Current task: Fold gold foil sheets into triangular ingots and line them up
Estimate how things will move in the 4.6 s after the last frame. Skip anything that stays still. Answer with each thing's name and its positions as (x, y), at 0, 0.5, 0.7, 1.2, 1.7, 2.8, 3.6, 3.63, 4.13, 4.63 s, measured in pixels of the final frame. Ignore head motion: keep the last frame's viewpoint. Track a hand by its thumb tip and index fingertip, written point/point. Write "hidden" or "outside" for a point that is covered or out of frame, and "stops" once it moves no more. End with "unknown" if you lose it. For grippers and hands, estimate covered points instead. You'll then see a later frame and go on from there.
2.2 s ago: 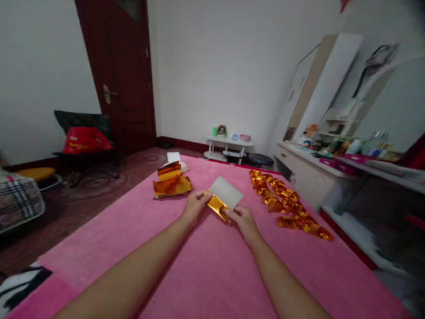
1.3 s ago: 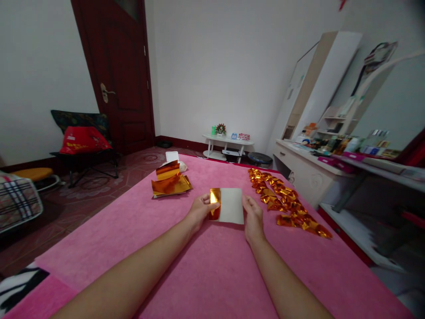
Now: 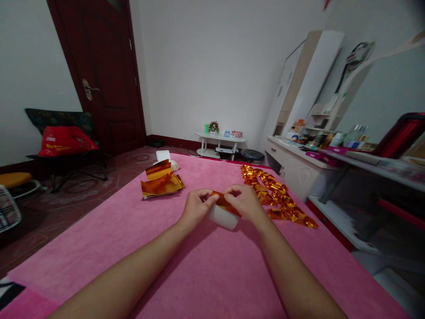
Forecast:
gold foil sheet with white backing: (224, 211) (219, 213) (216, 220) (222, 209) (222, 210) (217, 186) (219, 190) (219, 192) (216, 211) (216, 211)
left hand: (219, 197)/(218, 201) (217, 193)/(215, 191) (219, 196)/(217, 197) (205, 183)/(202, 188) (214, 200)/(219, 198) (210, 189)/(206, 195) (211, 196)/(208, 199) (210, 197)/(207, 198) (202, 202)/(207, 202) (199, 203)/(207, 203)
right hand: (228, 197)/(225, 199) (231, 196)/(230, 199) (227, 198)/(225, 202) (234, 195)/(234, 199) (233, 198)/(236, 202) (229, 194)/(231, 200) (226, 197)/(227, 199) (227, 198)/(227, 198) (228, 205)/(226, 206) (229, 204)/(227, 205)

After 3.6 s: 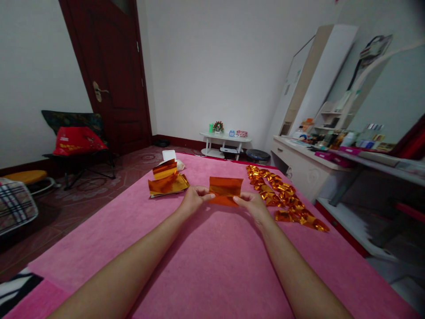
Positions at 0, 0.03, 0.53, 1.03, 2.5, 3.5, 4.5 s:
gold foil sheet with white backing: (225, 191) (225, 192) (222, 211) (222, 211) (233, 203) (220, 207) (220, 221)
left hand: (217, 196)/(214, 199) (216, 197)/(213, 198) (208, 202)/(213, 202) (205, 203)/(213, 203) (216, 191)/(215, 197) (216, 194)/(216, 189) (214, 212)/(213, 208)
right hand: (233, 198)/(233, 199) (233, 198)/(233, 199) (235, 206)/(232, 206) (236, 204)/(233, 205) (228, 198)/(221, 199) (234, 195)/(234, 188) (227, 213)/(227, 208)

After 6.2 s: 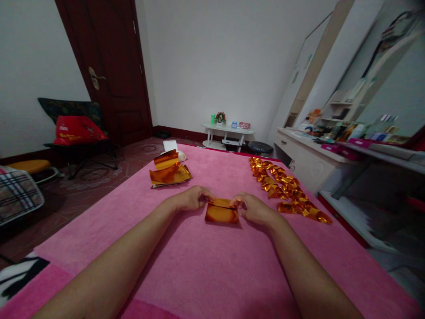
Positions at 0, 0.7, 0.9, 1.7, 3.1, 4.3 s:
gold foil sheet with white backing: (222, 211) (223, 191) (223, 188) (222, 178) (228, 197) (225, 198)
left hand: (204, 204)/(218, 203) (214, 203)/(215, 203) (217, 192)/(212, 199) (220, 188)/(217, 185) (216, 190)/(225, 190) (222, 188)/(223, 190)
right hand: (244, 213)/(232, 208) (234, 200)/(239, 205) (235, 195)/(241, 201) (242, 183)/(237, 189) (234, 192)/(234, 189) (232, 190)/(232, 190)

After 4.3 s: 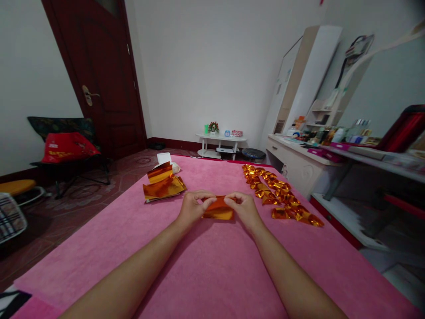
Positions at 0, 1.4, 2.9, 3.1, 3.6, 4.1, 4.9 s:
gold foil sheet with white backing: (218, 208) (222, 207) (227, 203) stops
left hand: (215, 198)/(216, 200) (213, 197)/(215, 199) (213, 196)/(214, 199) (213, 196)/(213, 197) (212, 195)/(212, 198) (213, 195)/(211, 199) (211, 196)/(205, 199)
right hand: (225, 199)/(225, 200) (235, 193)/(236, 194) (240, 192)/(243, 193) (240, 192)/(243, 193) (240, 192)/(245, 193) (239, 193)/(245, 194) (237, 194)/(243, 196)

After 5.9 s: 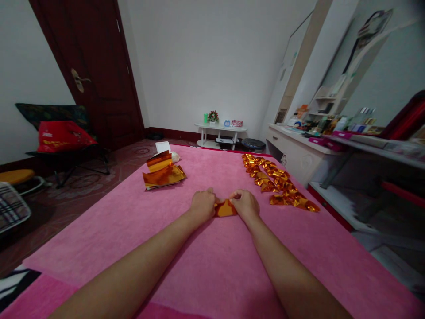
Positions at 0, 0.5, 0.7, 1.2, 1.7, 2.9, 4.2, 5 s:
gold foil sheet with white backing: (226, 209) (224, 206) (224, 206) (221, 209) (224, 205) (229, 212) (224, 206) (220, 201)
left hand: (216, 202)/(221, 201) (216, 199)/(214, 202) (219, 199)/(215, 203) (220, 200)/(215, 201) (213, 200)/(216, 199) (232, 192)/(226, 183) (215, 194)/(207, 183) (217, 195)/(216, 197)

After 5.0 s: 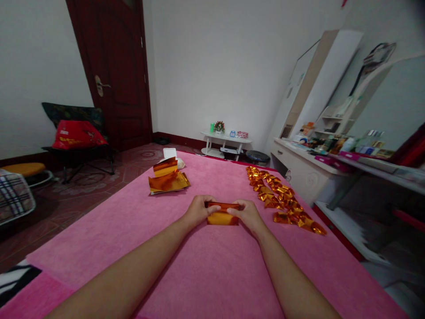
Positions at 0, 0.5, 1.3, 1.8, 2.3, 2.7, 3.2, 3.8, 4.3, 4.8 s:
gold foil sheet with white backing: (222, 214) (222, 214) (225, 213) (232, 197) (215, 184) (220, 194) (225, 197) (226, 197) (224, 195) (219, 192)
left hand: (220, 207)/(218, 209) (220, 203)/(219, 207) (218, 199)/(209, 211) (223, 210)/(222, 195) (218, 194)/(218, 199) (214, 192)/(210, 197) (215, 195)/(211, 183) (217, 201)/(215, 192) (212, 194)/(209, 182) (218, 197)/(221, 195)
right hand: (228, 210)/(230, 210) (226, 204)/(227, 197) (231, 205)/(234, 213) (234, 204)/(234, 209) (221, 204)/(218, 201) (226, 204)/(229, 209) (239, 192)/(232, 197) (237, 196)/(235, 197) (231, 200)/(232, 197) (223, 202)/(225, 199)

